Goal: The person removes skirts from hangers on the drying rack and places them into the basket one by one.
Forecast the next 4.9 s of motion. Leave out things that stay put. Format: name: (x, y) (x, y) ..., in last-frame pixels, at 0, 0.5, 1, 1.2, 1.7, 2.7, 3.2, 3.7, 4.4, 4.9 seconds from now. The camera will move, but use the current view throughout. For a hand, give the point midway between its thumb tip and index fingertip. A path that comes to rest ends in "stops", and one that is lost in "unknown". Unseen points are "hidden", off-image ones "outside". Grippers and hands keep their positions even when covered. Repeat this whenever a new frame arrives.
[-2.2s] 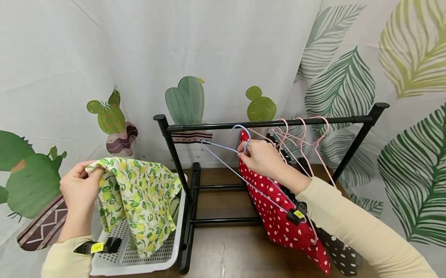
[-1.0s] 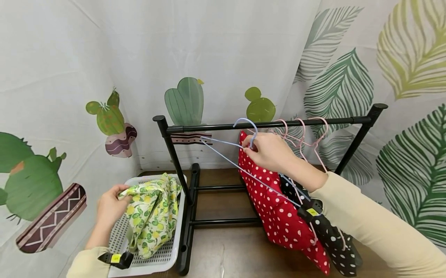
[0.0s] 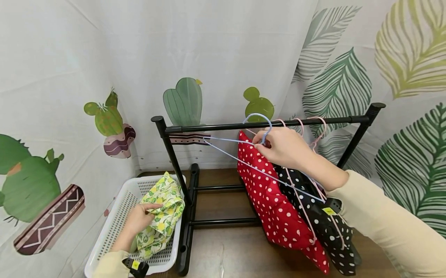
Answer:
lemon-print skirt: (163, 212) (163, 209) (160, 210) (160, 210) (145, 214) stops
blue wire hanger: (262, 156) (270, 155) (279, 154) (283, 154) (292, 154) (308, 152) (315, 151) (323, 151) (331, 152) (338, 152)
left hand: (157, 211) (159, 218) (156, 227) (157, 226) (159, 224) (166, 208) (169, 204) (172, 201) (175, 201) (179, 200)
right hand: (256, 145) (265, 143) (276, 143) (279, 142) (287, 142) (304, 141) (312, 141) (321, 143) (333, 144) (345, 145)

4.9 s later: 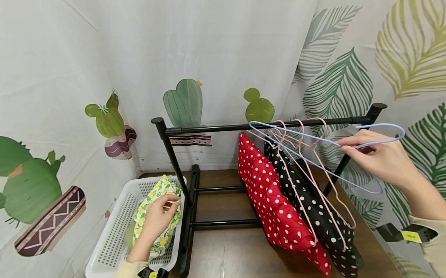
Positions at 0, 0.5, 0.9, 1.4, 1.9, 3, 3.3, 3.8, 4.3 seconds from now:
blue wire hanger: (339, 154) (346, 155) (353, 157) (360, 160) (368, 162) (381, 174) (381, 180) (381, 186) (380, 188)
left hand: (179, 202) (180, 202) (180, 203) (181, 203) (181, 204) (182, 205) (182, 205) (183, 205) (188, 205)
right hand: (345, 146) (355, 148) (364, 150) (372, 155) (386, 158) (401, 174) (400, 180) (401, 187) (399, 188)

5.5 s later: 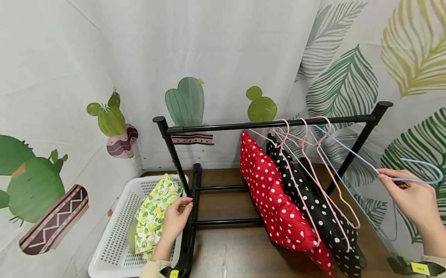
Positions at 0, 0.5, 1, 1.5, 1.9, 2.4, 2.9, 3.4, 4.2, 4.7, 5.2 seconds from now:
blue wire hanger: (373, 180) (367, 172) (362, 167) (358, 162) (354, 159) (350, 155) (345, 150) (339, 147) (335, 145) (332, 145) (330, 145)
left hand: (193, 203) (195, 202) (197, 203) (199, 204) (202, 205) (204, 206) (204, 207) (204, 207) (206, 206) (211, 204) (212, 204)
right hand: (383, 174) (376, 166) (370, 160) (364, 154) (360, 151) (351, 148) (349, 146) (348, 146) (335, 141) (335, 145) (332, 148)

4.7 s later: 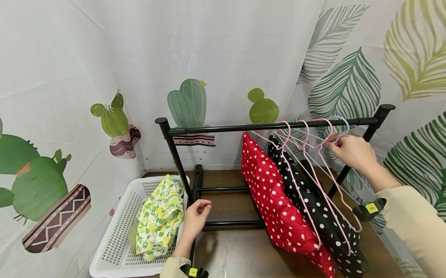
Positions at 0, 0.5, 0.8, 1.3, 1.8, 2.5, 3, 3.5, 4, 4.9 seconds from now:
left hand: (212, 205) (213, 205) (214, 205) (216, 204) (218, 205) (217, 207) (219, 205) (222, 204) (223, 203) (229, 202)
right hand: (337, 148) (334, 151) (333, 151) (330, 150) (334, 149) (340, 145) (334, 150) (317, 152) (300, 150) (287, 151)

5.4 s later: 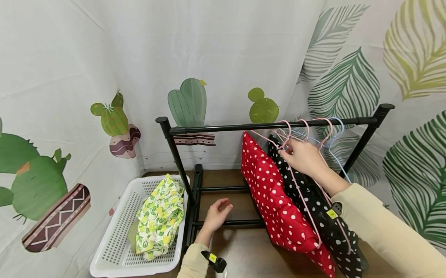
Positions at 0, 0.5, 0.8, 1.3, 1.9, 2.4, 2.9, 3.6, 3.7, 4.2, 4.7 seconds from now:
red polka-dot skirt: (281, 210) (281, 210) (281, 210) (281, 210) (281, 210) (279, 209) (278, 209) (273, 208) (273, 208) (269, 206) (265, 205)
pink wire hanger: (284, 154) (283, 154) (283, 154) (284, 154) (282, 153) (280, 152) (277, 151) (272, 151) (271, 150) (266, 151) (263, 152)
left hand: (233, 203) (235, 203) (237, 202) (237, 201) (237, 201) (238, 200) (238, 199) (236, 198) (236, 198) (236, 195) (239, 194)
right hand: (285, 150) (282, 150) (280, 149) (279, 148) (278, 147) (277, 145) (273, 145) (266, 145) (265, 145) (260, 146) (257, 147)

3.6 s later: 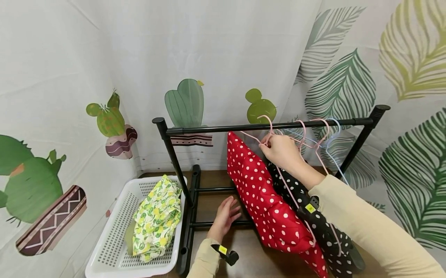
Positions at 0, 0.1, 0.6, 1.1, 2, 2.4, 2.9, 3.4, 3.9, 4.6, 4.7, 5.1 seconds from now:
red polka-dot skirt: (270, 208) (270, 208) (266, 207) (262, 206) (259, 206) (256, 205) (252, 205) (250, 205) (247, 204) (243, 203) stops
pink wire hanger: (269, 151) (268, 151) (263, 152) (260, 153) (261, 153) (263, 153) (263, 153) (263, 153) (262, 154) (260, 152) stops
left hand: (234, 198) (233, 199) (234, 196) (236, 195) (233, 197) (229, 197) (227, 194) (224, 194) (221, 193) (217, 184) (216, 183) (215, 181)
right hand: (263, 145) (262, 146) (257, 147) (254, 147) (254, 147) (255, 147) (257, 147) (257, 148) (256, 148) stops

